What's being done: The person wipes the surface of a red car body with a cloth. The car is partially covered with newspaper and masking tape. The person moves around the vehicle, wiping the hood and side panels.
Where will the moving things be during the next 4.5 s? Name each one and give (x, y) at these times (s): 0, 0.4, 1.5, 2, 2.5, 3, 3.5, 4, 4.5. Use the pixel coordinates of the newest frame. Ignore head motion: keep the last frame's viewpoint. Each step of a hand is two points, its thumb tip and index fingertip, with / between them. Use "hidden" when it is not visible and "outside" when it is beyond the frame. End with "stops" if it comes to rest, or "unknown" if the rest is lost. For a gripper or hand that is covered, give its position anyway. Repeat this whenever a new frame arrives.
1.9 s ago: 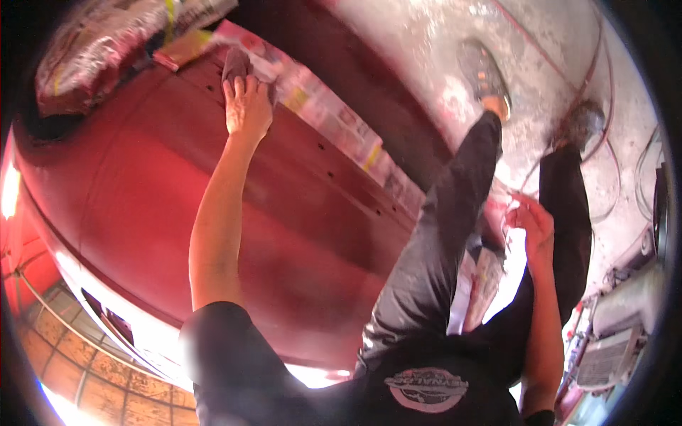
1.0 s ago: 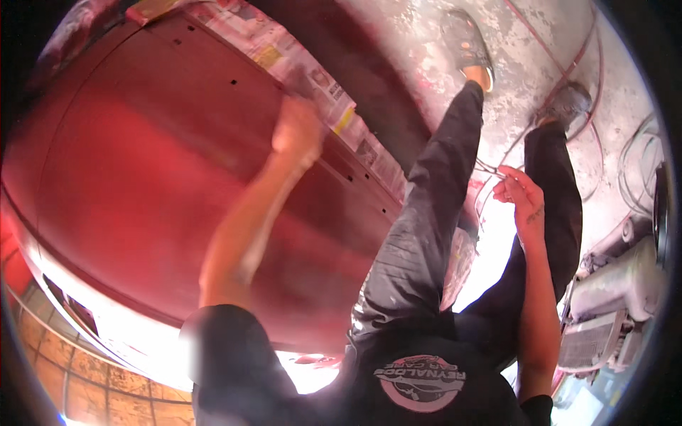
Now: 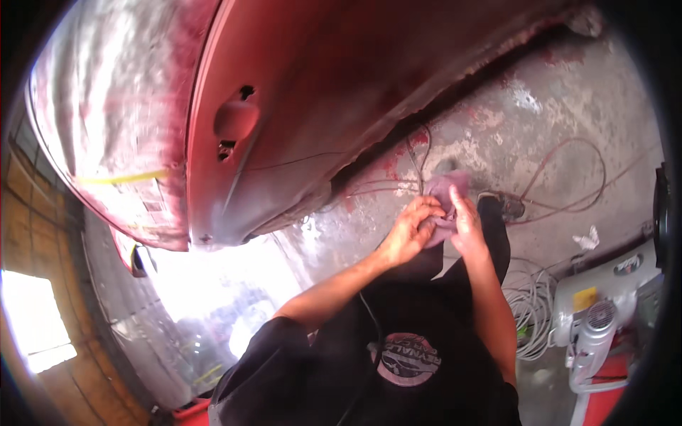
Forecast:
purple wiping cloth: (444, 200) (367, 217) (247, 178) (248, 204) (244, 216) (252, 205) (247, 177) (247, 176) (239, 173)
left hand: (430, 231)/(441, 216) (355, 210)/(359, 200) (306, 231)/(310, 225) (250, 205)/(255, 190) (230, 205)/(228, 199) (244, 194)/(241, 189) (289, 214)/(294, 207) (305, 215)/(309, 210) (300, 225)/(304, 222)
right hand: (450, 192)/(442, 190) (369, 223)/(366, 216) (247, 169)/(238, 171) (240, 195)/(237, 184) (243, 213)/(242, 200) (244, 202)/(244, 187) (246, 172)/(241, 172) (246, 171)/(240, 168) (237, 168)/(233, 166)

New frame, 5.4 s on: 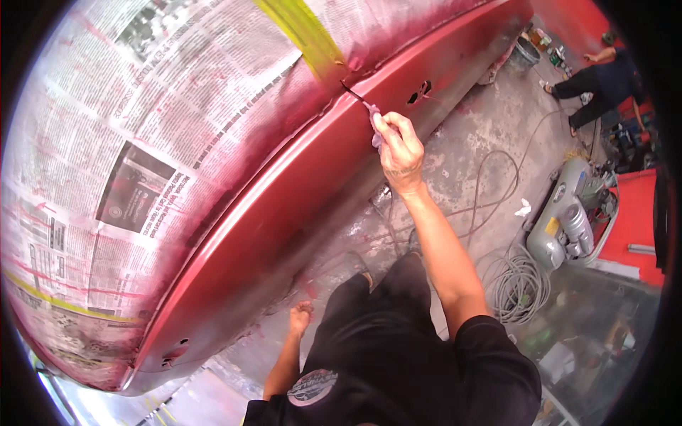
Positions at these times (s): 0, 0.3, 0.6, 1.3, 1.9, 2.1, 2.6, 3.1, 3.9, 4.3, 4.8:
purple wiping cloth: (376, 126) (364, 119) (378, 147) (377, 173) (368, 182) (369, 182) (386, 258) (388, 255) (336, 102) (255, 209) (239, 240)
left hand: (309, 308)/(310, 302) (299, 317)/(300, 313) (307, 312)/(305, 309) (333, 294)/(332, 284) (332, 292)/(327, 281) (332, 292)/(326, 281) (352, 275)/(345, 270) (381, 250)/(393, 253) (357, 292)/(357, 287) (335, 279)/(335, 273) (314, 306)/(313, 298)
right hand: (382, 130)/(374, 114) (360, 117)/(361, 105) (361, 150)/(371, 137) (376, 178)/(379, 178) (364, 187)/(366, 186) (370, 184)/(372, 186) (397, 252)/(394, 247) (387, 266)/(393, 246) (344, 129)/(337, 101) (247, 238)/(235, 221) (235, 250)/(218, 242)

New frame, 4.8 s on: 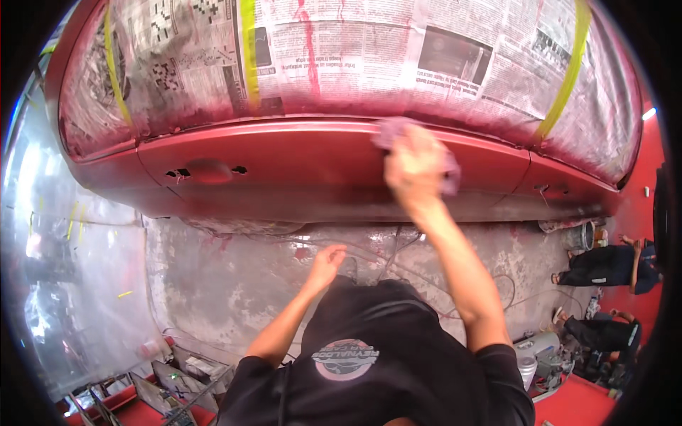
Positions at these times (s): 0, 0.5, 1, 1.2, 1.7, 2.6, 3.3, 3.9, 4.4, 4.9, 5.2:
purple wiping cloth: (413, 149) (301, 228) (292, 140) (191, 143) (155, 181) (150, 191) (142, 162) (143, 160) (143, 154) (145, 167) (156, 176)
left hand: (343, 254)/(344, 248) (293, 224)/(299, 206) (307, 149)/(283, 130) (208, 146)/(183, 138) (143, 180)/(142, 177) (139, 171)/(133, 170) (143, 155)/(141, 154) (148, 155)/(143, 149) (144, 149)/(139, 143) (148, 157)/(148, 155) (159, 174)/(158, 171)
right hand: (398, 152)/(397, 135) (303, 233)/(292, 212) (419, 252)/(416, 242) (440, 264)/(438, 257) (434, 267)/(430, 261) (443, 304)/(438, 299) (355, 269)/(358, 260) (370, 292)/(371, 285) (374, 287)/(374, 278) (371, 281)/(370, 272) (371, 274)/(370, 266)

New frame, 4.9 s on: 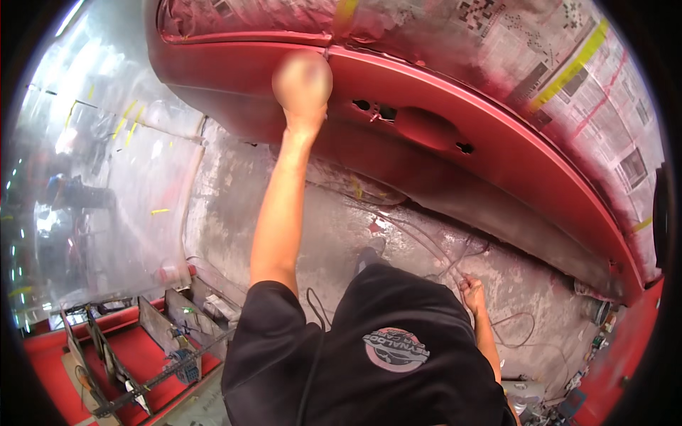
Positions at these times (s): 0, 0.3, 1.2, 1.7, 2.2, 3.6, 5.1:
purple wiping cloth: (309, 75) (315, 93) (331, 131) (337, 149) (363, 204) (355, 141) (619, 237)
left hand: (321, 65)/(320, 61) (323, 91)/(322, 87) (324, 78)/(324, 79) (332, 138)/(328, 137) (347, 185)/(347, 185) (350, 134)/(351, 122) (614, 248)/(621, 251)
right hand: (463, 283)/(463, 274) (464, 276)/(464, 268) (483, 257)/(483, 252) (495, 286)/(489, 278) (494, 279)/(489, 271) (447, 250)/(447, 240) (481, 339)/(483, 334)

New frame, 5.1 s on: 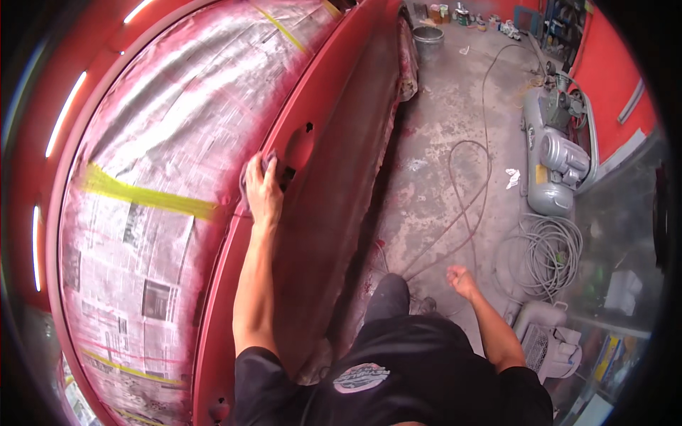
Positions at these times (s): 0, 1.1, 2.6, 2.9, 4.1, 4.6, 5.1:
purple wiping cloth: (256, 179) (349, 32) outside outside (390, 16) (398, 3) (456, 39)
left hand: (274, 174)/(272, 157) (354, 34)/(353, 25) outside outside (391, 17)/(383, 14) (396, 3)/(394, 2) (447, 41)/(450, 45)
right hand: (452, 276)/(448, 271) (488, 221)/(485, 221) (475, 50)/(474, 53) (477, 46)/(477, 49) (460, 23)/(460, 27) (454, 27)/(454, 29) (436, 46)/(432, 46)

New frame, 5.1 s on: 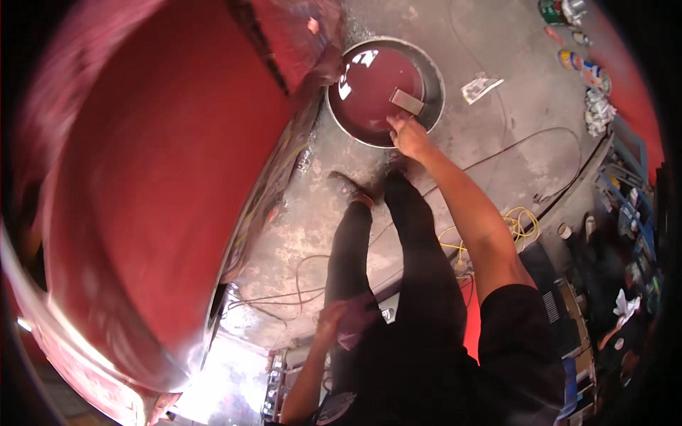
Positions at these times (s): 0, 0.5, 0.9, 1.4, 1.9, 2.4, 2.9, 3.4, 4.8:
purple wiping cloth: (357, 319) (364, 310) (359, 305) (355, 311) (359, 291) (414, 223) (445, 216) (453, 230) (455, 287)
yellow sandpaper sheet: hidden hidden hidden hidden (403, 87) (463, 135) (509, 169) (516, 196) (453, 228)
left hand: (340, 308)/(345, 304) (347, 309)/(351, 301) (338, 308)/(341, 301) (339, 312)/(340, 305) (351, 282)/(355, 273) (425, 181)/(420, 164) (473, 180)/(463, 173) (478, 201)/(476, 190) (459, 250)/(465, 259)
right hand: (394, 128)/(389, 113) (378, 107)/(381, 93) (374, 104)/(378, 100) (385, 112)/(385, 111) (415, 92)/(409, 82) (486, 140)/(477, 118) (535, 163)/(529, 138) (543, 179)/(535, 156) (486, 296)/(479, 245)

